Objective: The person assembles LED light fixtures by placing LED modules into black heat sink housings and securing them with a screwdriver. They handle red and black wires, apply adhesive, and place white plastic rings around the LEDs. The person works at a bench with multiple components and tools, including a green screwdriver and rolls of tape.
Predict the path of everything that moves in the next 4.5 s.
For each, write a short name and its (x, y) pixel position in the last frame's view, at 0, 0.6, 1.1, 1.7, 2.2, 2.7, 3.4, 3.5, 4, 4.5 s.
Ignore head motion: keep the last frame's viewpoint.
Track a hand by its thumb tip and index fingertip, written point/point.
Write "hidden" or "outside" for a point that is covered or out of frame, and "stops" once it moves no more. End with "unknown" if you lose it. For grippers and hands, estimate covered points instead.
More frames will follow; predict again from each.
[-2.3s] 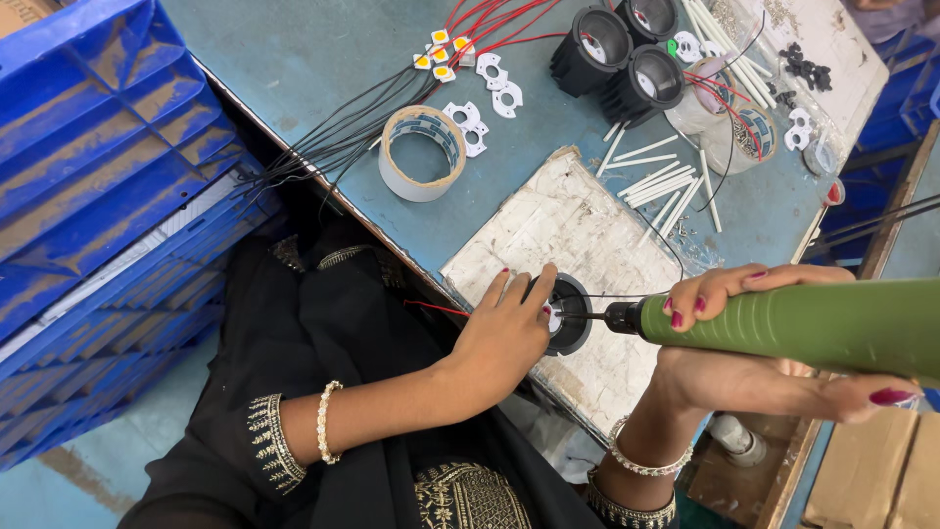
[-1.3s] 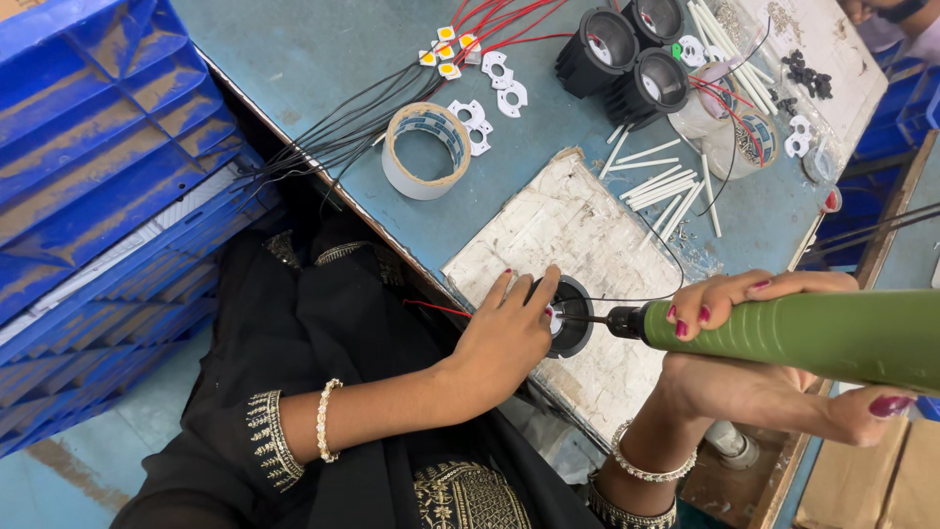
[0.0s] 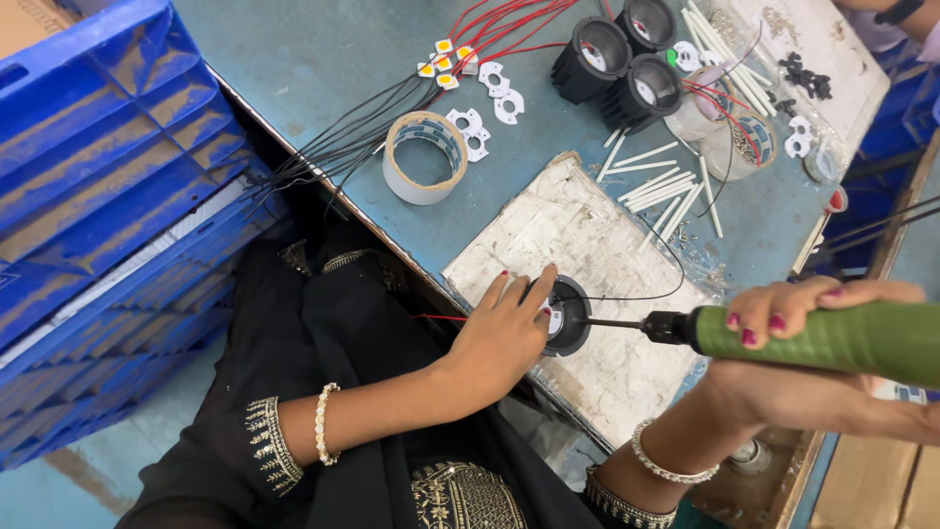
green electric screwdriver: (815, 338) (825, 386) (826, 388) (822, 373) (800, 352) (798, 332) (737, 330) (740, 338) (845, 385) (847, 424)
black housing with wired LED: (558, 316) (554, 318) (547, 319) (548, 329) (552, 326) (552, 326) (546, 327) (547, 325) (552, 333) (561, 336)
left hand: (531, 339)/(535, 314) (536, 365)/(552, 321) (558, 371)/(561, 324) (550, 349)/(542, 340) (391, 359)/(388, 325) (515, 384)/(510, 284) (534, 366)/(544, 288) (535, 365)/(545, 287) (537, 388)/(550, 318) (527, 379)/(536, 341)
right hand: outside/(820, 329) outside/(829, 378) outside/(865, 385) outside/(873, 376) outside/(765, 339) (881, 427)/(724, 309) (671, 282)/(705, 293) (663, 286)/(697, 298) (933, 363)/(910, 357) outside/(890, 438)

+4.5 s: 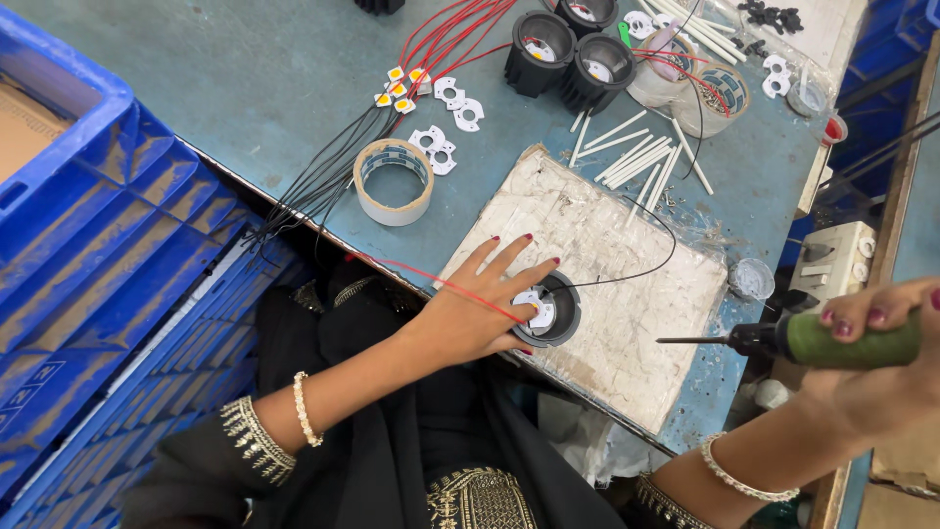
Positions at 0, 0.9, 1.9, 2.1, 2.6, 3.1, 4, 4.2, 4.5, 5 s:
green electric screwdriver: (844, 339) (820, 332) (815, 340) (809, 339) (761, 261) (750, 259) (773, 259) (765, 255) (768, 251) (840, 274)
right hand: outside/(890, 344) (872, 304)/(855, 324) (932, 387)/(857, 340) outside/(845, 332) (885, 352)/(729, 264) (875, 358)/(714, 251) (902, 348)/(730, 246) (870, 335)/(709, 248) (856, 316)/(695, 247) outside/(838, 244)

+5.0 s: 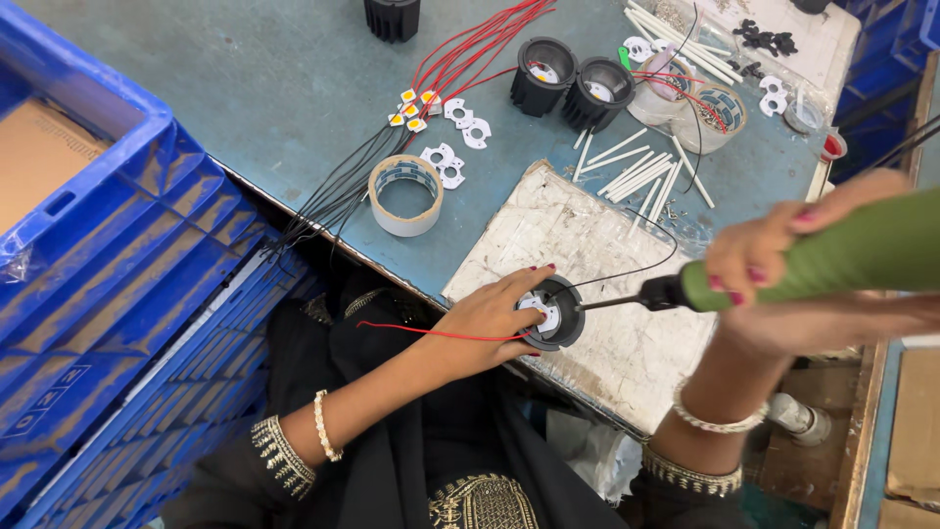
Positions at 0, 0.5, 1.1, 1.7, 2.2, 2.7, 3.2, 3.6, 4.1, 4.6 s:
green electric screwdriver: (808, 260) (859, 322) hidden hidden (918, 339) stops
black housing with wired LED: (548, 313) (543, 308) (539, 319) (534, 309) (515, 146) (505, 157) stops
left hand: (534, 358)/(540, 320) (543, 350)/(532, 275) (543, 351)/(532, 277) (546, 337)/(525, 264) (546, 177)/(494, 124) (532, 244)/(479, 180) (508, 355)/(509, 316) (599, 499)/(640, 482) (543, 524)/(572, 511) (203, 462)/(210, 387)
right hand: outside/(817, 240) outside/(908, 323) (676, 307)/(677, 304) (610, 288)/(614, 289) (619, 301)/(619, 311) (712, 350)/(704, 340) (647, 332)/(638, 321) (591, 232)/(586, 222) (636, 278)/(620, 297) (417, 76)/outside

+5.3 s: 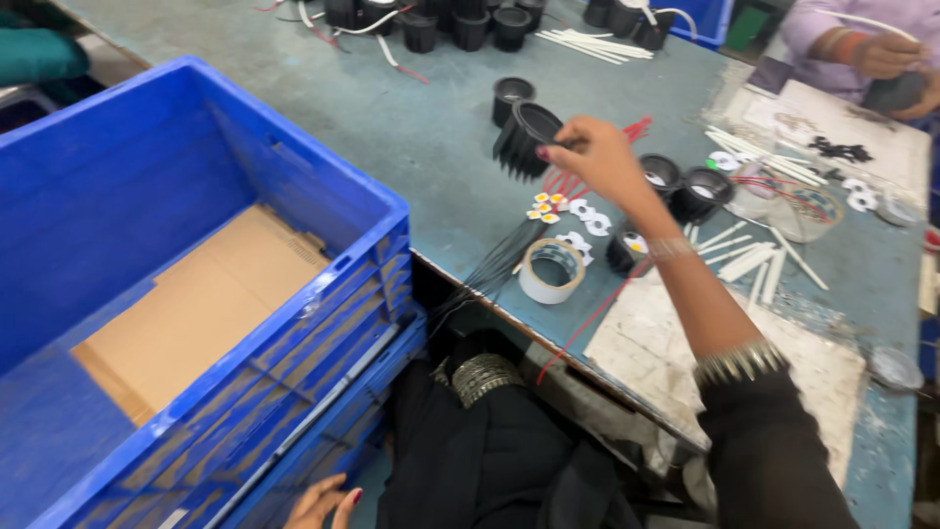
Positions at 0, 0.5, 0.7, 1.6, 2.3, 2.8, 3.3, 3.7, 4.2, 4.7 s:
black housing with wired LED: (633, 250) (633, 250) (633, 250) (527, 163) (431, 205) stops
empty black housing: (529, 140) (696, 376) (699, 372) (681, 385) (687, 377) (689, 376) (697, 367) stops
LED chip with red and black wires: hidden hidden hidden hidden hidden hidden (640, 160) (686, 469) (694, 449) (807, 464)
left hand: (362, 483)/(354, 481) (510, 426)/(506, 390) (571, 352)/(553, 306) (546, 182)/(515, 89) (511, 205)/(488, 182) (512, 195)/(508, 198) (624, 169)/(617, 181) (673, 458)/(672, 453) (684, 447)/(682, 451) (800, 463)/(794, 464)
right hand: (544, 154)/(558, 151) (712, 404)/(723, 381) (712, 407)/(737, 375) (692, 416)/(738, 386) (697, 409)/(736, 381) (700, 405)/(735, 378) (716, 401)/(740, 373) (875, 414)/(881, 405) (883, 366)/(882, 353) (890, 347)/(890, 344)

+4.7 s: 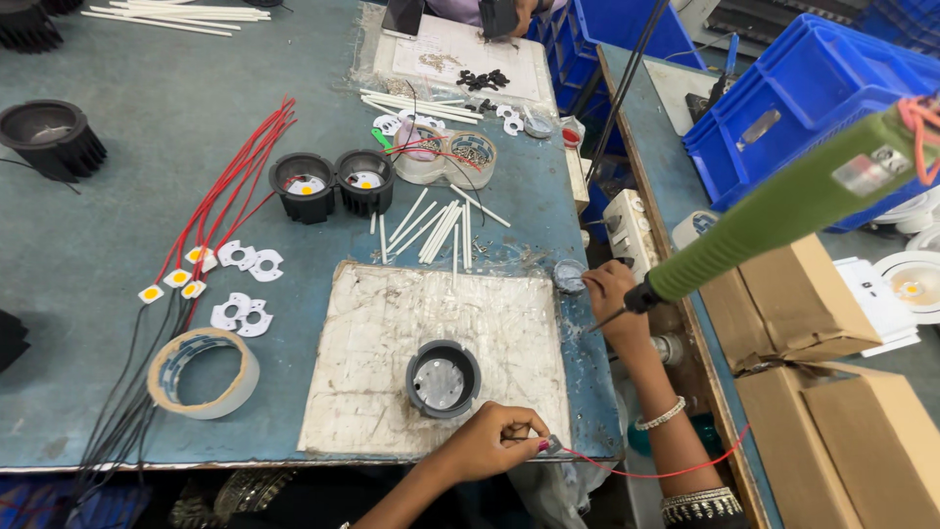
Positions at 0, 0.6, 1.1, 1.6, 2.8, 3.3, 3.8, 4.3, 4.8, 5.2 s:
LED chip with red and black wires: (548, 442) (547, 436) (543, 436) (541, 439) (539, 432) (536, 426) (535, 418) (528, 409) (521, 408) (520, 406)
small paste applicator stick: (579, 279) (586, 279) (584, 281) (585, 285) (575, 293) (592, 296) (596, 307) (555, 379) (529, 418) (524, 423)
left hand: (541, 447)/(540, 446) (540, 440)/(536, 439) (536, 438)/(536, 437) (531, 442)/(532, 439) (531, 436)/(524, 441) (528, 430)/(524, 435) (529, 421)/(526, 428) (519, 411)/(516, 421) (513, 407)/(512, 413) (511, 403)/(512, 411)
right hand: (586, 279)/(586, 277) (592, 272)/(593, 271) (593, 276)/(598, 277) (594, 284)/(595, 281) (581, 297)/(581, 295) (605, 298)/(597, 299) (609, 309)/(612, 310) (577, 377)/(568, 381) (544, 426)/(539, 412) (535, 446)/(529, 433)

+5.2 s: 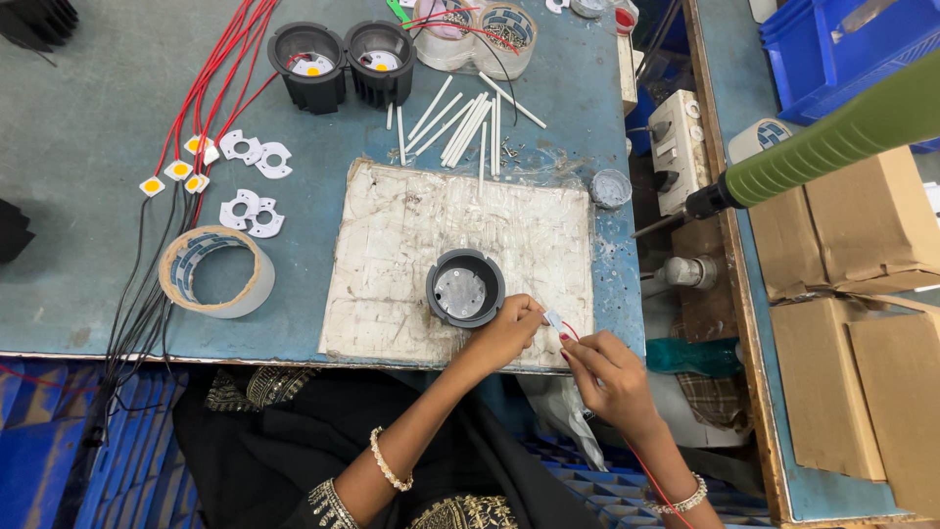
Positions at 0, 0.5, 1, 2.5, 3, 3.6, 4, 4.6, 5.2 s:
LED chip with red and black wires: (552, 317) (551, 317) (552, 318) (550, 317) (548, 317) (549, 316) (557, 341) stops
small paste applicator stick: (560, 332) (569, 332) (577, 319) (564, 330) (559, 336) (644, 257) (618, 207) hidden hidden
left hand: (543, 313)/(543, 322) (538, 314)/(542, 321) (542, 316)/(542, 322) (537, 318)/(539, 322) (537, 316)/(539, 320) (537, 315)/(538, 319) (544, 338)/(545, 345) (539, 341)/(540, 349) (538, 341)/(538, 348)
right hand: (569, 355)/(565, 342) (585, 355)/(579, 342) (601, 333)/(595, 322) (573, 350)/(576, 339) (565, 365)/(566, 352) (659, 264)/(653, 257) (633, 210)/(629, 203) (627, 282)/(615, 269) (624, 308)/(610, 279)

